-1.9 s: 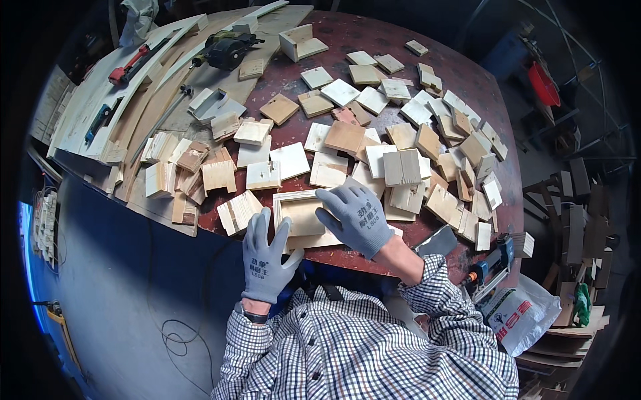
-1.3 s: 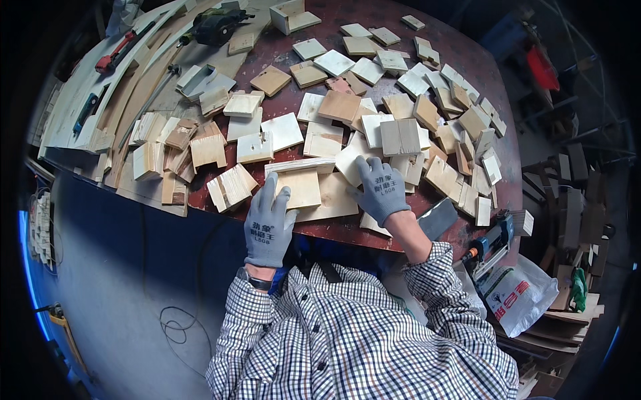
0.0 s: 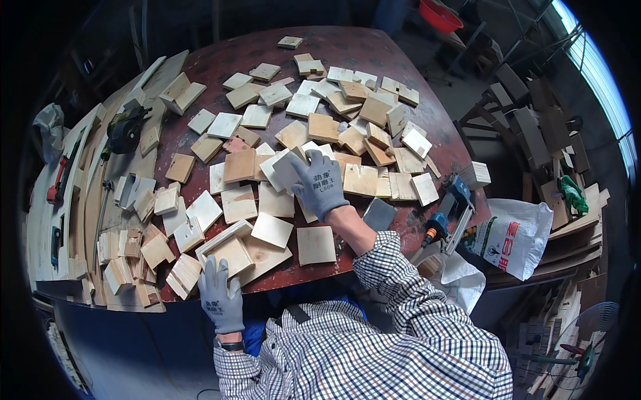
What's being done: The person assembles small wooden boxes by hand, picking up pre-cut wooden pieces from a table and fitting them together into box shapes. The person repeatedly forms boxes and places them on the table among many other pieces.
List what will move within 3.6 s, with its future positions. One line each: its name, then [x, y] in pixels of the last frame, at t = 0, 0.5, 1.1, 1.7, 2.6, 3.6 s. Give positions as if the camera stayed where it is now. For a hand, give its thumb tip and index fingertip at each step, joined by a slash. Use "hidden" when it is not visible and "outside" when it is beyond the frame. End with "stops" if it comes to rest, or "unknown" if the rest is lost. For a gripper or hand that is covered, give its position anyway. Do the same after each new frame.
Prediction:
pale knotted wooden square: [292, 172] [307, 176] [244, 250] [241, 251] [275, 208] [298, 197]
left hand: [233, 280]/[223, 263] [233, 284]/[224, 267] [237, 283]/[230, 255] [238, 284]/[214, 256] [232, 280]/[204, 256] [226, 278]/[198, 253]
right hand: [294, 185]/[291, 156] [321, 182]/[328, 159] [260, 247]/[259, 224] [256, 261]/[266, 218] [289, 210]/[293, 191] [355, 180]/[367, 160]

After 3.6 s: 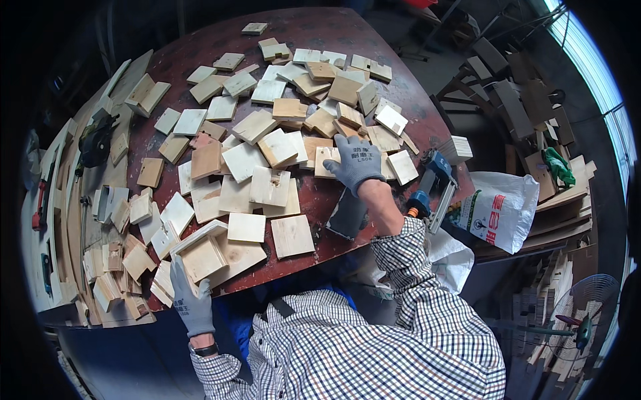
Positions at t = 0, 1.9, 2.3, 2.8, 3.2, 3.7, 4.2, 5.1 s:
brown wooden square: [329, 162] [285, 179] [306, 175] stops
tan wooden square: hidden hidden hidden hidden [255, 129] [252, 130] [251, 120] [210, 257]
notched orange wooden block: [289, 110] [289, 110] [289, 110] [289, 110] [247, 105] [235, 103] stops
beige grained wooden square: [254, 126] [254, 126] [254, 126] [254, 126] [221, 122] [211, 124] stops
left hand: [206, 279]/[176, 257] [210, 281]/[181, 256] [207, 282]/[178, 258] [210, 281]/[179, 262] [213, 283]/[180, 267] [215, 285]/[184, 271] [218, 286]/[188, 269] [220, 284]/[188, 256]
right hand: [328, 163]/[338, 141] [301, 172]/[305, 162] [334, 137]/[336, 123] [320, 122]/[326, 112] [293, 126]/[278, 111] [269, 136]/[263, 109] [271, 130]/[263, 118] [234, 271]/[224, 254]

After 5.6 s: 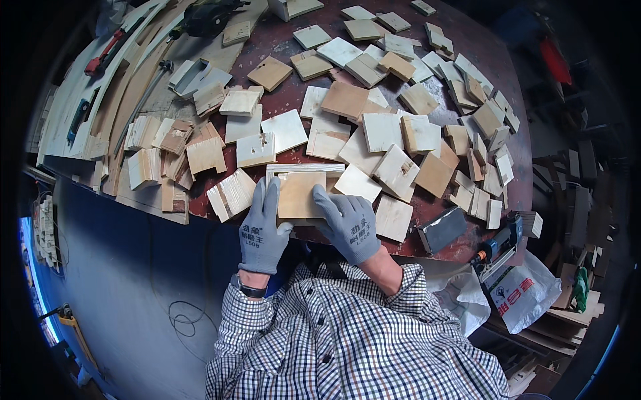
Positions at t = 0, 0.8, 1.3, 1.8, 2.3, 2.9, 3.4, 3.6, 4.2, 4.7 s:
small white wooden piece: [358, 184] [358, 184] [358, 184] [358, 184] [358, 184] [358, 184] [358, 184] [358, 184] [330, 189] [295, 191]
tan wooden square: [301, 195] [416, 99] stops
thick cream wooden block: hidden [442, 120] [442, 127] [413, 150] [302, 191] [294, 194] [425, 137] stops
right hand: [319, 225]/[316, 190] [428, 129]/[446, 117] [461, 137]/[436, 132] [432, 174]/[415, 145] [323, 218]/[320, 185] [304, 219]/[306, 188] [426, 154]/[445, 141] [373, 189]/[385, 160] [355, 208]/[355, 187] [322, 222]/[313, 192]

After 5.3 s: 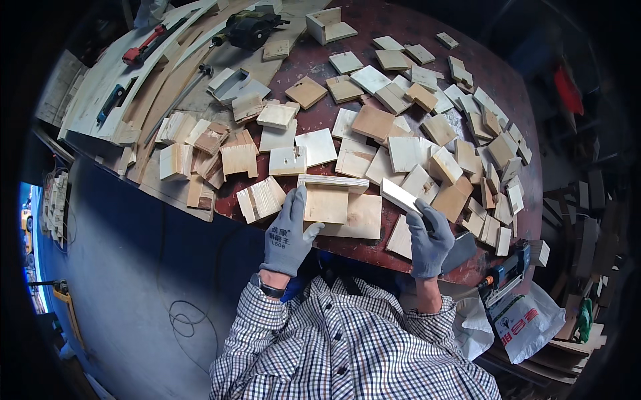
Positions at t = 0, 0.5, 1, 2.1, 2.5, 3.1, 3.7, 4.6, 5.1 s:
small white wooden piece: [401, 197] [342, 122] [316, 120] stops
pale rough-edged wooden square: [267, 195] [267, 195] [271, 194] [275, 192] [244, 206] [314, 273] [341, 262] [385, 233] [434, 195]
orange-faced wooden square: [251, 203] [251, 203] [258, 201] [264, 200] [228, 214] [287, 277] [254, 253] [251, 230] [266, 230]
left hand: [324, 225]/[299, 188] [274, 221]/[251, 188] [267, 219]/[246, 180] [276, 217]/[251, 177] [257, 237]/[213, 192] [304, 300]/[280, 236] [259, 286]/[262, 222] [218, 237]/[257, 218] [249, 238]/[270, 224]
right hand: [409, 214]/[419, 204] [360, 131]/[362, 122] [353, 143]/[348, 120] [380, 216]/[378, 193] [364, 235]/[367, 204] [308, 315]/[309, 230] [351, 296]/[365, 226] [390, 259]/[417, 209] [426, 203]/[461, 191]

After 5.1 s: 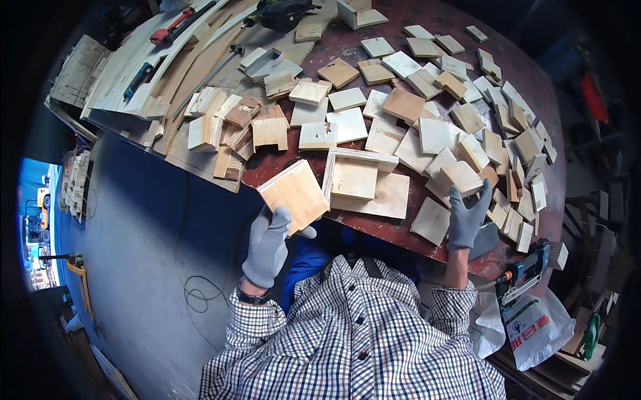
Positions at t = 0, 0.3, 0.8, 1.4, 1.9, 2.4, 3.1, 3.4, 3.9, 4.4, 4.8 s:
orange-faced wooden square: [294, 197] [298, 199] [354, 240] [378, 184] [358, 180] [357, 180] [356, 183] [360, 182] [420, 211] [440, 158] [420, 132]
white wooden block with knot hole: [317, 135] [317, 135] [317, 135] [317, 135] [317, 135] [317, 135] [318, 134] [317, 134] [306, 137] [301, 157] [298, 157]
left hand: [276, 204]/[298, 194] [275, 201]/[297, 191] [350, 232]/[346, 236] [339, 215]/[325, 164] [346, 207]/[328, 161] [342, 200]/[323, 154] [323, 160]/[311, 112] [324, 162]/[305, 106] [309, 159]/[302, 112] [300, 170]/[296, 140] [349, 210]/[341, 174]
right hand: [453, 189]/[487, 180] [450, 205]/[478, 195] [425, 213]/[444, 187] [402, 183]/[393, 190] [373, 184]/[386, 172] [371, 189]/[386, 177] [370, 194]/[379, 186] [375, 191]/[380, 182] [435, 219]/[430, 211] [451, 170]/[454, 167] [446, 190]/[472, 164]

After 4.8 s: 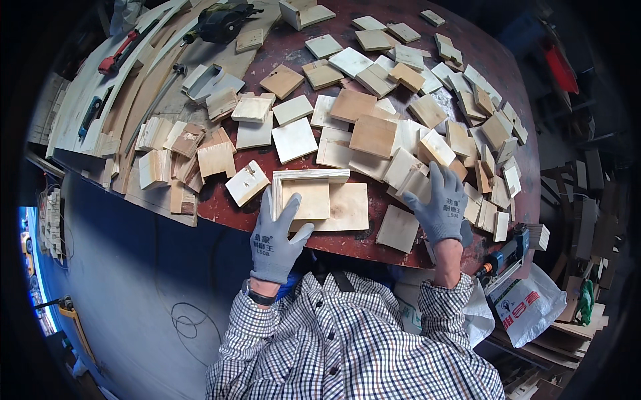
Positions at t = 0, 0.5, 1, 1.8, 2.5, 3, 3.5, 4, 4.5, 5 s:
pale rough-edged wooden square: [417, 187] [382, 188] [300, 198] [299, 192] [302, 198] [303, 193] [293, 193] [293, 196] [298, 205] [301, 209]
left hand: [307, 229]/[293, 195] [303, 221]/[269, 187] [305, 224]/[276, 187] [284, 220]/[278, 186] [293, 207]/[284, 174] [278, 203]/[291, 172] [280, 216]/[294, 159] [279, 210]/[287, 160] [283, 222]/[288, 171] [285, 228]/[290, 176]
right hand: [410, 191]/[436, 160] [383, 217]/[400, 168] [317, 224]/[309, 192] [301, 230]/[332, 185] [317, 210]/[326, 190] [310, 205]/[318, 187] [299, 199]/[307, 180] [300, 203]/[308, 185] [301, 212]/[312, 190] [303, 220]/[314, 195]

